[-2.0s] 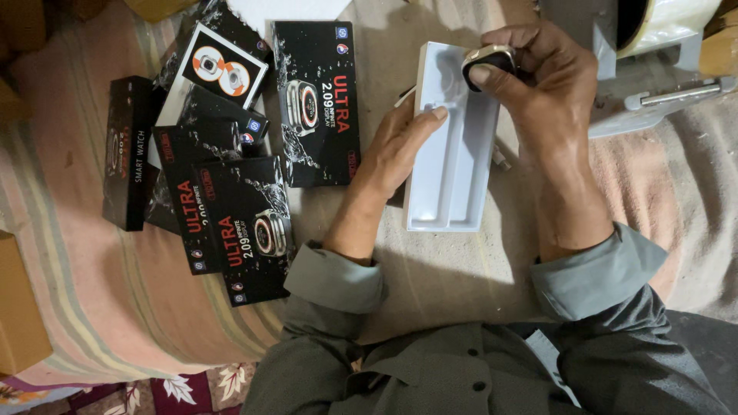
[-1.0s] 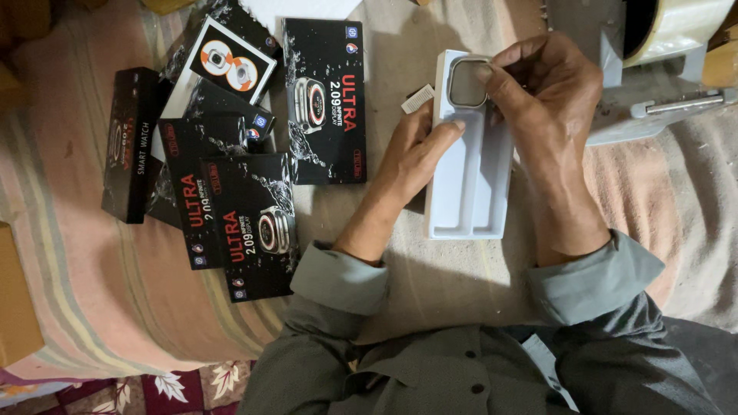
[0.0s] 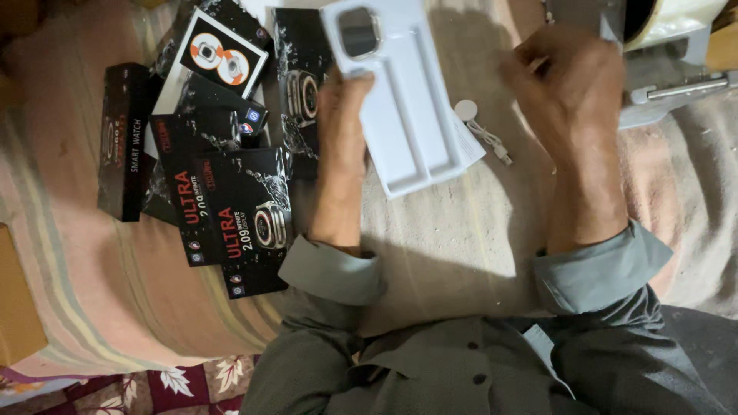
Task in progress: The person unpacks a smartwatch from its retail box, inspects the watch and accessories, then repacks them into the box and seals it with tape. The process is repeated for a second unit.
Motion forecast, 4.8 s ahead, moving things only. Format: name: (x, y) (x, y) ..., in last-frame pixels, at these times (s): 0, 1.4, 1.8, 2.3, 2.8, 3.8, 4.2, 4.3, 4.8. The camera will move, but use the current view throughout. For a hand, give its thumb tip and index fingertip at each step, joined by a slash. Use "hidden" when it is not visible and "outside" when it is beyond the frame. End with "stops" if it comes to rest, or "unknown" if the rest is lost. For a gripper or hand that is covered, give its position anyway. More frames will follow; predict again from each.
white plastic box tray: (394, 92) (444, 108) (438, 110) (437, 110) (382, 88) (321, 78) (327, 86) (328, 86) (350, 95)
smartwatch body: (357, 32) (412, 50) (405, 52) (403, 54) (338, 35) (247, 40) (257, 45) (258, 43) (301, 40)
white charging cable: (480, 127) (433, 113) (428, 108) (427, 123) (387, 105) (325, 90) (329, 95) (330, 95) (354, 106)
black ribbed strap: hidden hidden hidden hidden (435, 128) (435, 128) (435, 128) (433, 128) (471, 76)
white paper manual: (467, 144) (467, 144) (467, 144) (467, 144) (467, 144) (473, 74) (441, 90) stops
left hand: (368, 80)/(372, 58) (401, 79)/(421, 75) (394, 78)/(422, 75) (388, 78)/(417, 65) (373, 81)/(357, 53) (293, 74)/(278, 52) (298, 76)/(289, 57) (299, 79)/(283, 52) (316, 75)/(317, 56)
right hand: (505, 63)/(516, 64) (426, 118)/(437, 115) (430, 120)/(445, 117) (443, 107)/(449, 105) (493, 89)/(510, 87) (486, 90)/(504, 79) (460, 93)/(489, 87) (424, 143)/(462, 130) (488, 92)/(498, 88)

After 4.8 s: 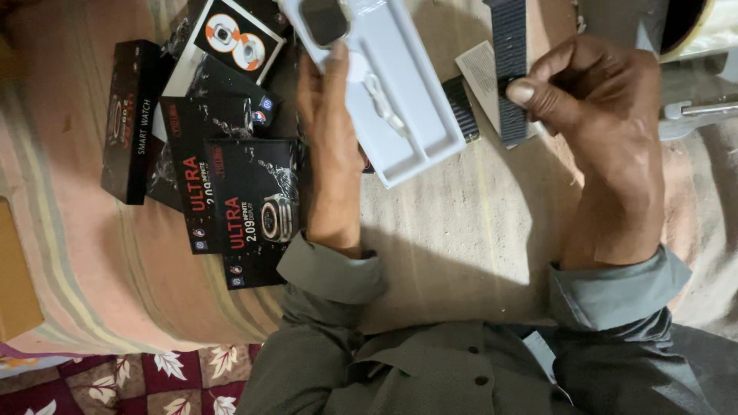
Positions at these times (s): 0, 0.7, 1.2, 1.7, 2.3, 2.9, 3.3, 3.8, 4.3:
white plastic box tray: (371, 83) (431, 93) (432, 95) (348, 65) (354, 78) (362, 81) (367, 84) (426, 101) (434, 103)
smartwatch body: (324, 20) (394, 30) (400, 28) (276, 15) (292, 25) (306, 25) (315, 23) (402, 33) (408, 34)
white charging cable: (376, 95) (434, 131) (433, 133) (367, 98) (370, 108) (376, 113) (382, 116) (421, 143) (427, 144)
black ribbed strap: (510, 71) (467, 94) (466, 99) (381, 55) (391, 72) (398, 79) (403, 84) (450, 123) hidden
black strap with buckle: (460, 108) hidden hidden (463, 92) (479, 94) (477, 87) (516, 53) (479, 97) (461, 129)
left hand: (337, 60)/(339, 38) (401, 69)/(409, 59) (404, 70)/(409, 50) (302, 52)/(306, 31) (309, 54)/(311, 28) (323, 58)/(328, 40) (330, 55)/(333, 38) (402, 73)/(412, 62) (408, 70)/(417, 52)
right hand: (524, 89)/(534, 85) (481, 97)/(509, 100) (465, 100)/(497, 91) (463, 106)/(489, 95) (545, 60)/(513, 42) (482, 104)/(502, 84) (520, 43)/(545, 23) (487, 90)/(506, 66) (469, 109)/(490, 42)

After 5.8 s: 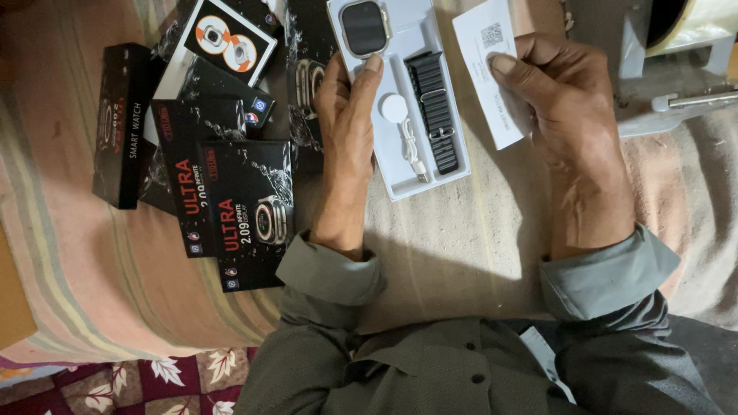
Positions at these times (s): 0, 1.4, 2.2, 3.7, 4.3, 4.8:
white plastic box tray: (399, 92) (424, 103) (449, 77) (660, 188) (619, 248) hidden
smartwatch body: (364, 28) (401, 42) (448, 5) outside hidden hidden
black strap with buckle: (434, 111) (453, 142) (463, 111) (612, 284) hidden hidden
white paper manual: (494, 74) (418, 135) (419, 100) (630, 293) hidden hidden
black ULTRA smartwatch box: (307, 88) (307, 88) (307, 88) (592, 264) outside outside
left hand: (373, 65)/(380, 55) (423, 83)/(413, 61) (363, 60)/(352, 41) (603, 154)/(632, 9) (582, 249)/outside (587, 221)/(520, 154)
right hand: (508, 67)/(499, 67) (438, 112)/(455, 93) (478, 73)/(484, 60) (652, 236)/(665, 188) (713, 259)/(682, 200) (651, 234)/(630, 205)

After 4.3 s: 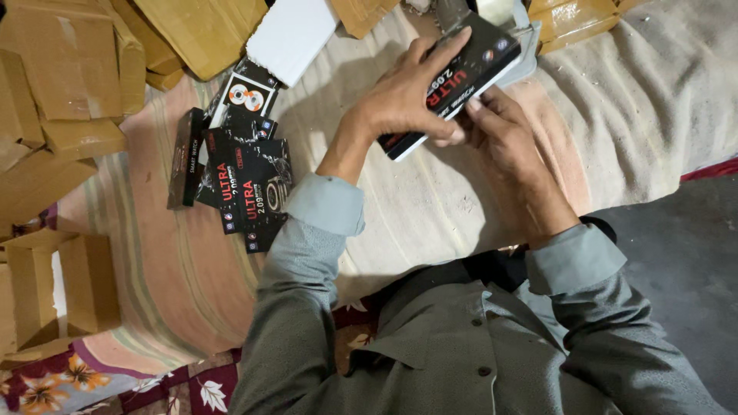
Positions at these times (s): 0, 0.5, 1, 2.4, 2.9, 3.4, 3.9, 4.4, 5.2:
black ULTRA smartwatch box: (450, 86) (447, 109) (414, 99) (375, 109) stops
brown cardboard box: (363, 12) (363, 12) (363, 12) hidden (362, 76) (377, 127) (357, 130) (373, 132) (410, 125)
left hand: (450, 141)/(462, 32) (428, 114)/(399, 105) (385, 85)/(377, 97) unknown
right hand: (472, 100)/(455, 88) (466, 114)/(455, 108) (452, 117)/(459, 95) (433, 130)/(436, 120) (440, 112)/(445, 92) (432, 135)/(439, 104) (462, 138)/(448, 114) (468, 132)/(448, 128) (465, 144)/(453, 133)

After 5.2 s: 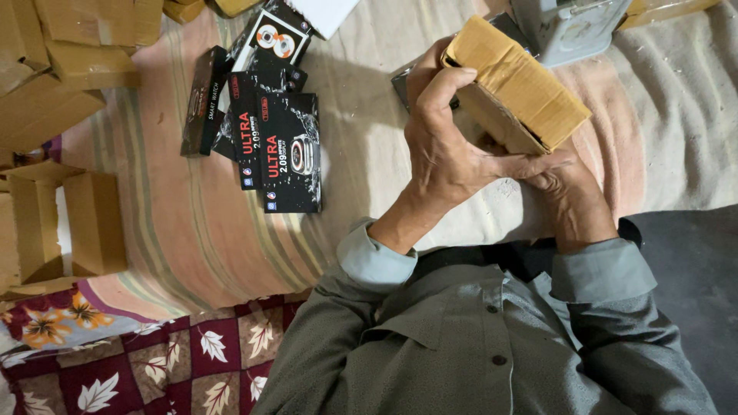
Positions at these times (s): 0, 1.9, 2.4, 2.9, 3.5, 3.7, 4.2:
white foam sheet: (324, 12) (324, 12) (324, 12) (307, 21) (292, 0) stops
left hand: (559, 162)/(469, 70) (397, 13)/(405, 25) (416, 38)/(420, 38) (356, 25)/(364, 10) (384, 5)/outside (390, 7)/outside (329, 8)/outside

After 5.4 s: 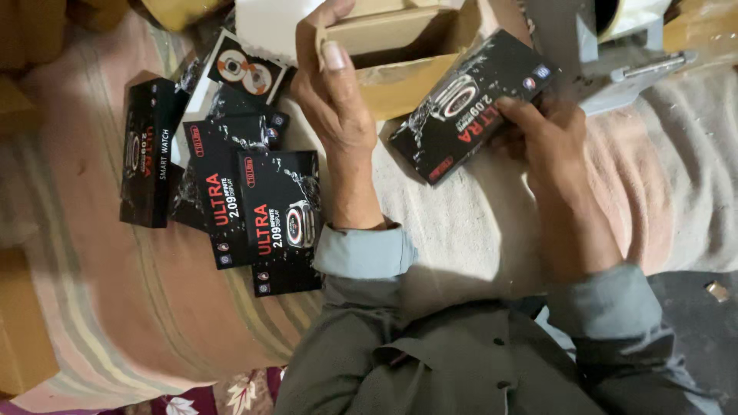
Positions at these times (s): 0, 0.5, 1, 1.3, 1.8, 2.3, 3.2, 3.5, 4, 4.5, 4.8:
black ULTRA smartwatch box: (473, 107) (615, 17) (486, 18) (414, 32) (449, 26) (443, 51) hidden hidden hidden hidden hidden
brown cardboard box: (404, 60) (411, 58) (413, 76) (421, 56) (456, 74) (453, 81) (444, 65) (448, 78) (439, 83) stops
left hand: (326, 53)/(347, 16) (335, 60)/(348, 12) (352, 77)/(373, 18) (349, 56)/(349, 8) (390, 50)/(395, 21) (384, 54)/(361, 12) (531, 85)/outside (533, 98)/(498, 18) (591, 92)/(570, 63) (651, 83)/(611, 55) (653, 87)/(617, 58)
right hand: (512, 106)/(512, 101) (636, 96)/(662, 47) (558, 52)/outside (462, 71)/outside (482, 60)/(502, 30) (504, 11)/(508, 1) (526, 43)/(542, 22) (534, 79)/(545, 51) outside (722, 9)/(727, 17) (736, 64)/(719, 82)

